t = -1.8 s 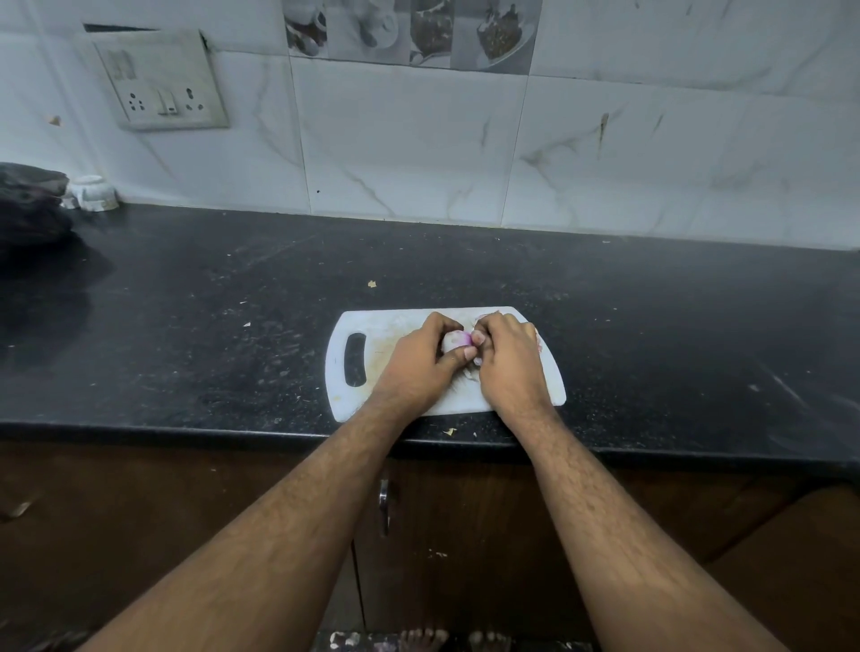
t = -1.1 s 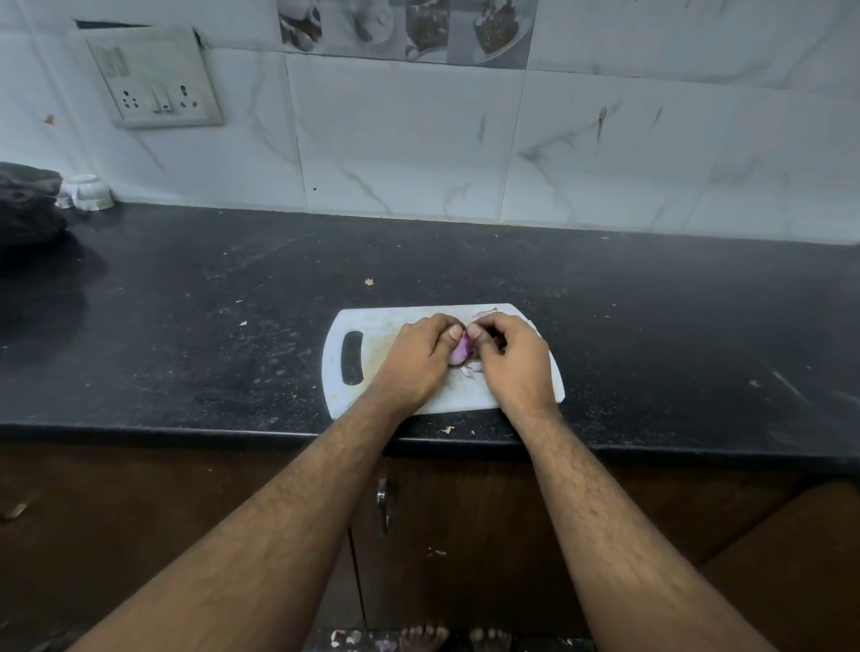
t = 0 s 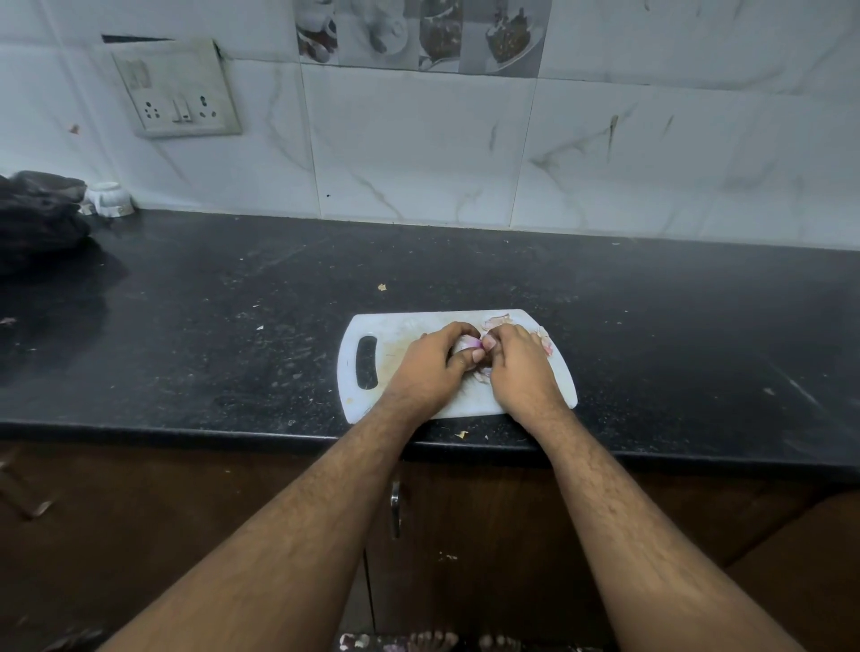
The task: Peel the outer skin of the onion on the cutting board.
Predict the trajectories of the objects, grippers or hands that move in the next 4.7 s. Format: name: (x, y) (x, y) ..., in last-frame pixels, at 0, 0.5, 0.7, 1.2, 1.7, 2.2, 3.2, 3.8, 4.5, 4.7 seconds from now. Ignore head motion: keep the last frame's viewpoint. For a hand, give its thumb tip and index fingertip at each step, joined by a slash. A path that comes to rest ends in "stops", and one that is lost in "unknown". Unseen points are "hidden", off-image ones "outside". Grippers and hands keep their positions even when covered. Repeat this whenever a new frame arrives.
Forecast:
left hand: (476, 349)/(478, 339) (476, 354)/(477, 335) (478, 352)/(475, 333) (489, 370)/(469, 343) (483, 356)/(483, 344) (478, 376)/(467, 342) (484, 373)/(471, 338) (482, 375)/(472, 348) (470, 352)/(469, 332) (464, 347)/(462, 328)
right hand: (494, 338)/(486, 344) (490, 333)/(481, 348) (490, 333)/(480, 348) (491, 341)/(484, 341) (491, 340)/(488, 336) (477, 343)/(474, 340) (474, 344)/(474, 341) (482, 353)/(475, 350) (494, 337)/(492, 336) (501, 349)/(485, 326)

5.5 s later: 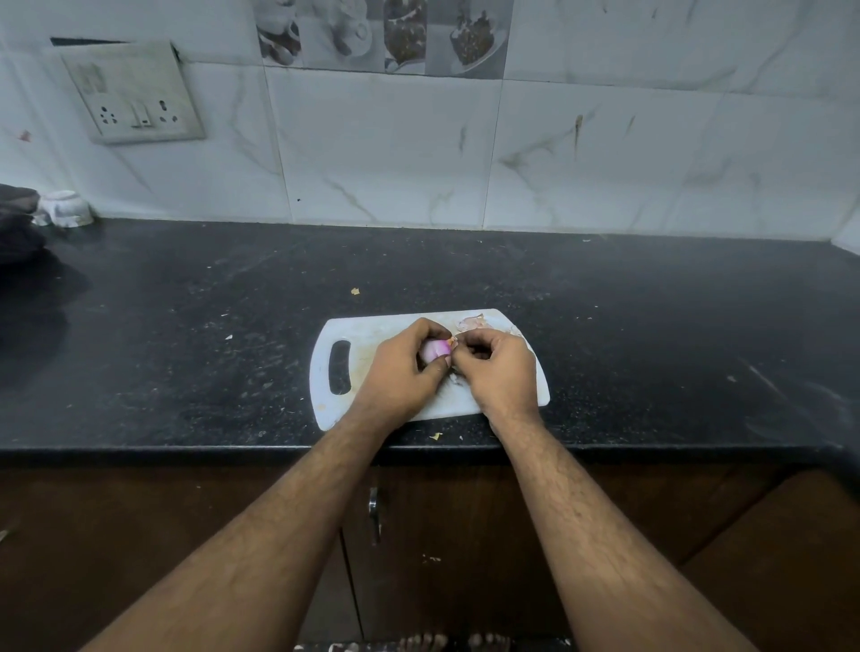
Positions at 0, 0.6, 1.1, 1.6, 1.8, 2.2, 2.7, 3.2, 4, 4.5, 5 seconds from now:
left hand: (447, 355)/(448, 339) (434, 335)/(450, 340) (445, 357)/(436, 347) (443, 355)/(446, 352) (446, 354)/(445, 349) (440, 357)/(428, 337) (440, 355)/(433, 334) (438, 359)/(437, 332) (443, 368)/(440, 347) (444, 367)/(435, 344) (439, 358)/(433, 333)

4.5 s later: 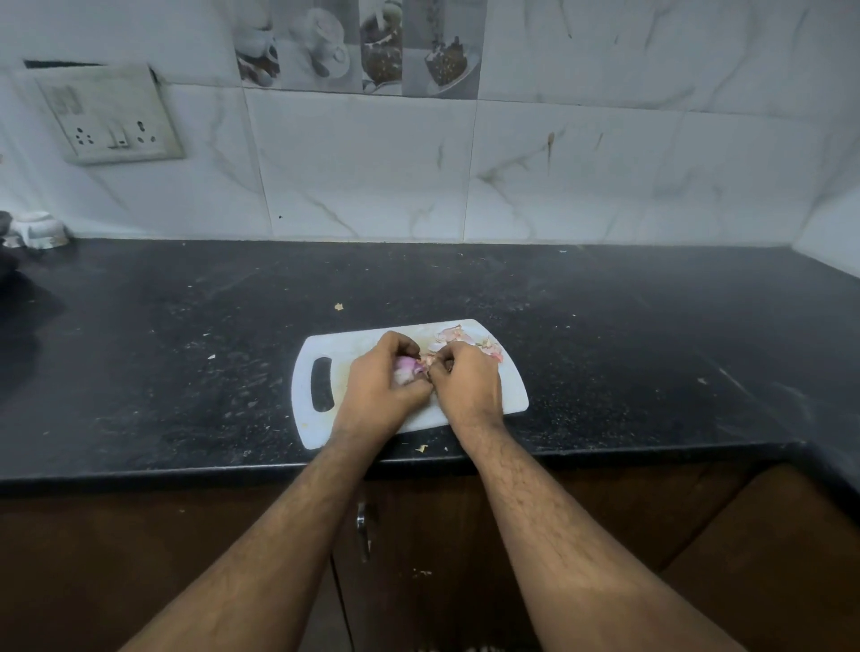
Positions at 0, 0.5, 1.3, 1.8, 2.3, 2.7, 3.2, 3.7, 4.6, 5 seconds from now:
left hand: (428, 379)/(419, 358) (423, 371)/(416, 347) (419, 374)/(430, 355) (420, 384)/(432, 359) (421, 374)/(423, 354) (421, 367)/(416, 353) (423, 386)/(419, 357) (422, 394)/(424, 373) (415, 369)/(416, 364) (413, 370)/(418, 369)
right hand: (440, 361)/(437, 362) (430, 363)/(425, 359) (434, 368)/(439, 376) (437, 366)/(437, 375) (437, 365)/(434, 374) (441, 356)/(434, 356) (433, 364)/(431, 362) (435, 379)/(429, 375) (441, 364)/(447, 361) (429, 373)/(423, 371)

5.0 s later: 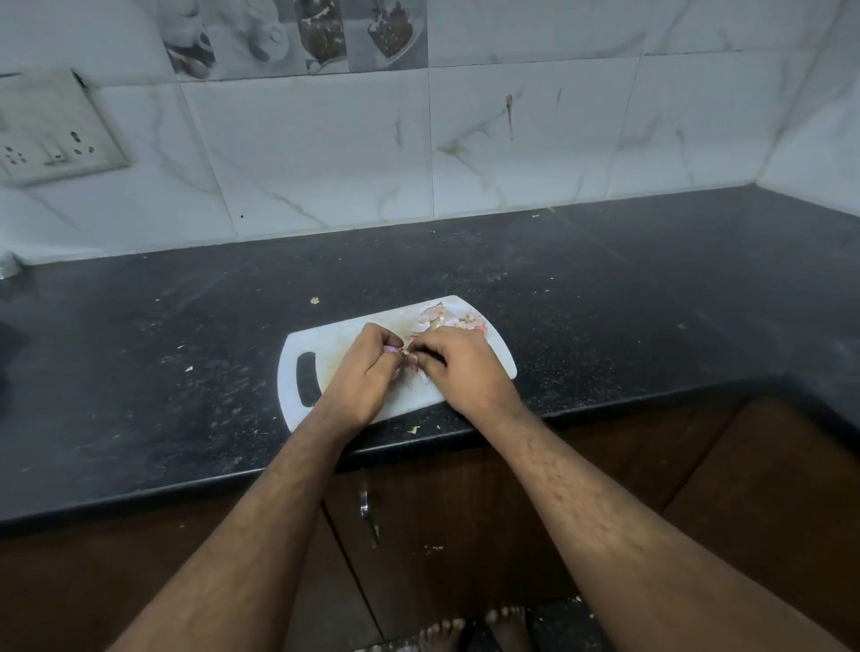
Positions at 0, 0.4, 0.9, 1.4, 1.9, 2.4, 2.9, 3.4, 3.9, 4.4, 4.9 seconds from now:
left hand: (395, 354)/(401, 352) (397, 354)/(397, 353) (398, 356)/(401, 358) (391, 355)/(392, 348) (395, 356)/(394, 348) (401, 341)/(401, 347) (390, 336)/(392, 346) (392, 338)/(392, 349) (392, 333)/(403, 352) (406, 355)/(399, 335) (410, 358)/(414, 348)
right hand: (412, 355)/(406, 354) (413, 353)/(418, 359) (415, 356)/(415, 367) (421, 341)/(418, 337) (407, 348)/(405, 353) (411, 347)/(408, 359) (444, 351)/(418, 342) (412, 349)/(414, 361) (417, 352)/(417, 364) (419, 349)/(419, 347) (423, 354)/(427, 358)

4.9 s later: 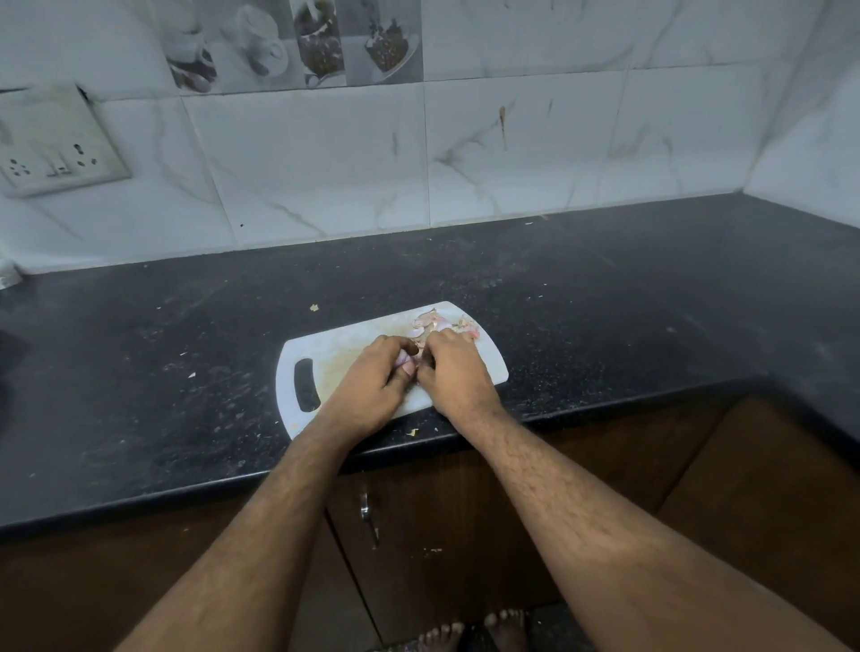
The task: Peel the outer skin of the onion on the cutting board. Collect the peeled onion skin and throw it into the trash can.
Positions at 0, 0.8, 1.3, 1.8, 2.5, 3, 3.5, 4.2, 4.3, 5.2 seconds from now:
small red onion: (406, 362) (398, 363) (399, 368) (404, 367) (395, 364) (402, 367) (393, 365) (384, 357) (392, 361) (361, 351)
left hand: (408, 363)/(412, 353) (391, 343)/(404, 345) (395, 344)/(403, 365) (404, 350)/(408, 365) (388, 340)/(396, 346) (401, 347)/(405, 354) (385, 335)/(389, 340) (402, 348)/(385, 327) (412, 360)/(383, 327) (375, 365)/(360, 330)
right hand: (420, 359)/(425, 362) (412, 359)/(408, 354) (415, 366)/(420, 382) (427, 350)/(424, 356) (409, 359)/(405, 358) (411, 376)/(419, 381) (428, 349)/(417, 337) (423, 342)/(432, 360) (420, 345)/(434, 356) (399, 365)/(415, 351)

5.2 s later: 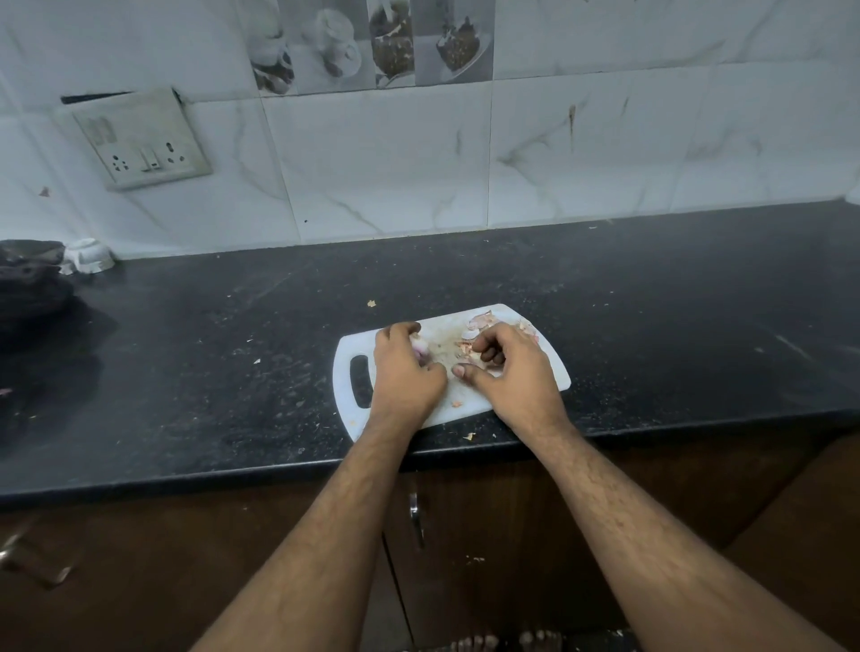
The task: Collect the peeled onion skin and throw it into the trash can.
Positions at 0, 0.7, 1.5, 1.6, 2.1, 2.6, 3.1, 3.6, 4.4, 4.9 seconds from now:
small red onion: (418, 350) (397, 343) stops
bunch of onion skins: (485, 331) (490, 351) (467, 363) (464, 366) (452, 362) (452, 380) hidden hidden (579, 474) outside
white plastic cutting board: (450, 372) (450, 372) (450, 372) (450, 372) (450, 372) (450, 372) (450, 372) (450, 372) (459, 379) (447, 490)
left hand: (432, 364)/(418, 328) (474, 342)/(462, 318) (437, 307)/(461, 324) (433, 303)/(466, 326) (423, 303)/(444, 301) (442, 308)/(471, 327) (474, 335)/(493, 367) (508, 445)/(497, 403) (507, 410)/(508, 460) (389, 609)/outside
right hand: (457, 366)/(474, 353) (479, 307)/(477, 302) (451, 391)/(454, 330) (446, 377)/(452, 323) (450, 327)/(443, 336) (444, 397)/(434, 391) (490, 417)/(478, 415) (514, 402)/(529, 417) (577, 382)/(573, 428) (578, 569)/(557, 635)

